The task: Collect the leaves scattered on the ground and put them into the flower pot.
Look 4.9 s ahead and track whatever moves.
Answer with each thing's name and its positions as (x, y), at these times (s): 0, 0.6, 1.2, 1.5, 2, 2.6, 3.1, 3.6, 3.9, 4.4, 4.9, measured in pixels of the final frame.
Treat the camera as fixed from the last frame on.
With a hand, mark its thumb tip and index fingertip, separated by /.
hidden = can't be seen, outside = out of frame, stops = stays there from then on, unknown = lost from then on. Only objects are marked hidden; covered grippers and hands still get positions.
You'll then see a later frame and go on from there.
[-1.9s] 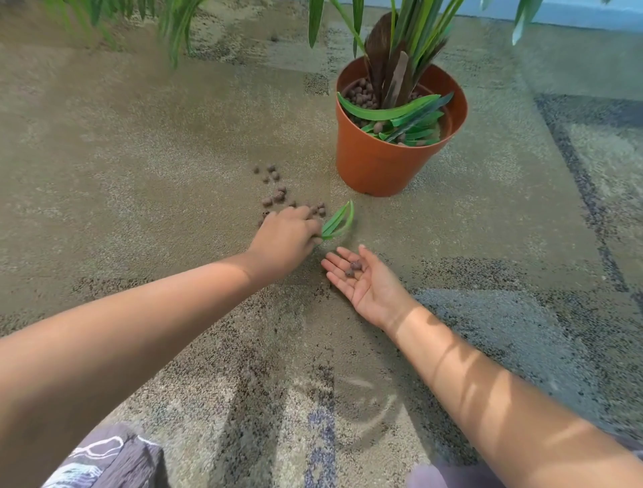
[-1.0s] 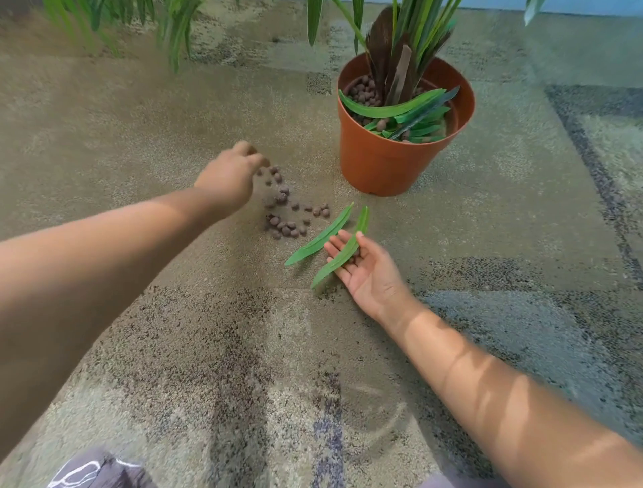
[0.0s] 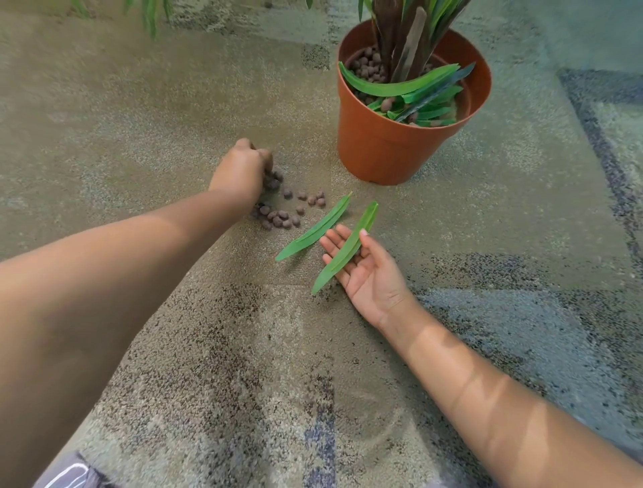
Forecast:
long light green leaf: (346, 252) (362, 252) (402, 157) (446, 86) (429, 98) (433, 102) stops
bunch of brown ceramic pellets: (357, 256) (376, 208) (402, 146) (420, 105) hidden hidden hidden hidden hidden hidden hidden
left hand: (254, 170)/(264, 167) (356, 266)/(369, 263) (376, 163)/(377, 145) (393, 40)/(424, 53) (266, 131)/(276, 126) (262, 212)/(256, 195) (262, 210)/(259, 200) (246, 212)/(246, 209) (189, 232)/(187, 232) (212, 264)/(215, 260) (370, 275)/(368, 258)
right hand: (358, 231)/(333, 229) (362, 239)/(339, 236) (383, 167)/(368, 156) (434, 83)/(430, 62) (455, 36)/(440, 47) (332, 237)/(323, 231) (334, 250)/(324, 240) (336, 250)/(324, 240) (336, 251)/(325, 242) (339, 257)/(328, 248) (358, 246)/(344, 250)

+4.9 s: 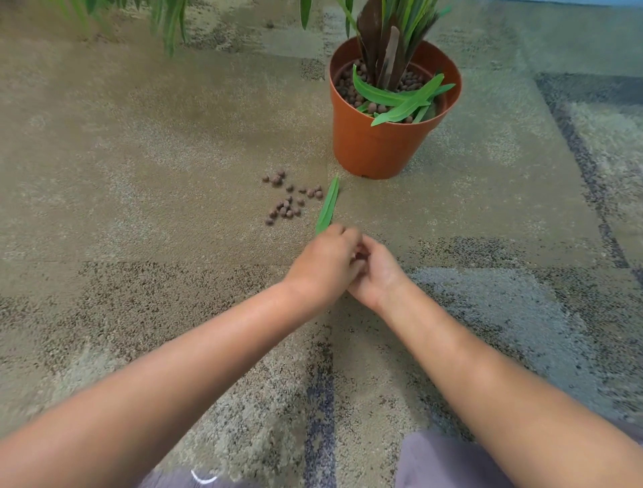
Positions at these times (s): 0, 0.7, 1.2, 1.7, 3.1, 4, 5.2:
long green leaf: (327, 210) (327, 210) (327, 210) (318, 206) (446, 126) (439, 190) (322, 221)
bunch of brown ceramic pellets: hidden (353, 260) (346, 248) (363, 246) (408, 161) (383, 109) (383, 109)
left hand: (361, 251)/(359, 238) (274, 217)/(273, 206) (338, 231)/(335, 219) (316, 229)/(300, 233) (318, 199)/(319, 215) (304, 214)/(302, 220) (275, 183)/(276, 177)
right hand: (351, 229)/(338, 232) (352, 237)/(337, 237) (346, 224)/(329, 224) (368, 221)/(352, 221) (404, 128)/(402, 131) (471, 155)/(479, 141) (322, 201)/(313, 206)

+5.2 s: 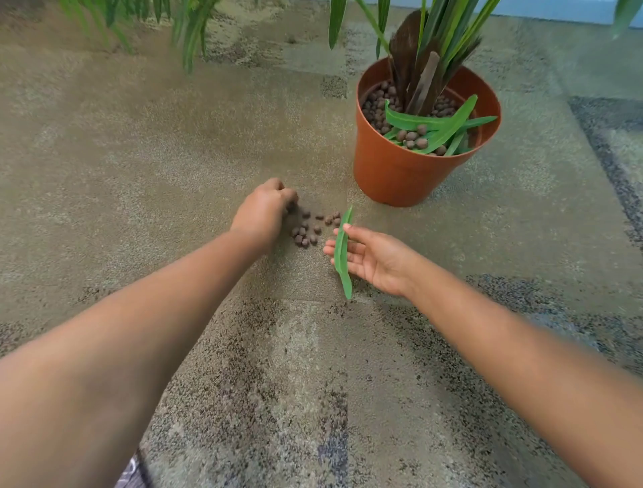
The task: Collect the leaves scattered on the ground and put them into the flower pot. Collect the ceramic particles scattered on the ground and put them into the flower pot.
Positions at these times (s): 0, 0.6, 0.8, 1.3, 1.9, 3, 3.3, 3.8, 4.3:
long green leaf: (342, 255) (360, 239) (354, 264) (360, 266) (355, 259) (434, 131) (419, 111) stops
bunch of brown ceramic pellets: (292, 207) (369, 243) (367, 259) (373, 263) hidden (449, 117) hidden hidden hidden
left hand: (291, 208)/(292, 201) (368, 243)/(374, 223) (346, 226)/(349, 210) (302, 232)/(299, 222) (303, 238)/(301, 230) (307, 189)/(312, 177) (295, 206)/(301, 191) (257, 211)/(268, 206) (257, 214)/(276, 207)
right hand: (341, 231)/(331, 236) (372, 231)/(352, 231) (374, 234)/(351, 237) (357, 240)/(348, 246) (336, 242)/(340, 246) (445, 103)/(438, 101) (481, 79)/(463, 90) (324, 224)/(317, 208) (320, 220)/(309, 214)

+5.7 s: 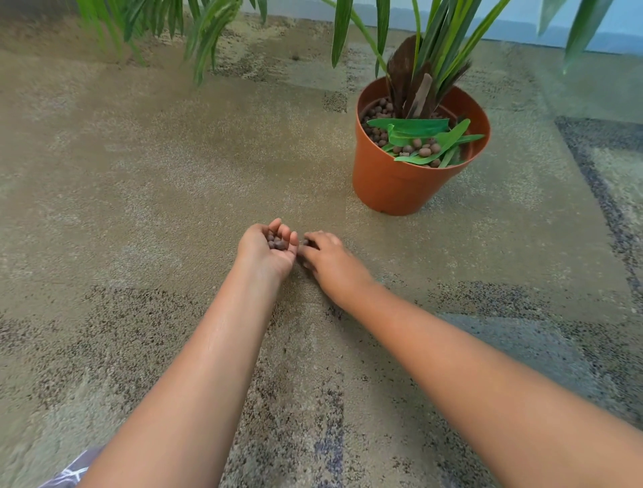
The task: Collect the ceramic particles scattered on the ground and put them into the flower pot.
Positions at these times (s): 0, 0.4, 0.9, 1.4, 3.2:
bunch of brown ceramic pellets: (277, 242) (275, 249) (291, 259) (269, 250) (463, 123)
left hand: (272, 231)/(282, 219) (272, 238)/(284, 226) (286, 241)/(295, 236) (262, 237)/(273, 227) (431, 86)/(459, 82)
right hand: (304, 259)/(299, 236) (330, 256)/(313, 245) (286, 237)/(286, 222) (302, 263)/(291, 240) (453, 111)/(445, 89)

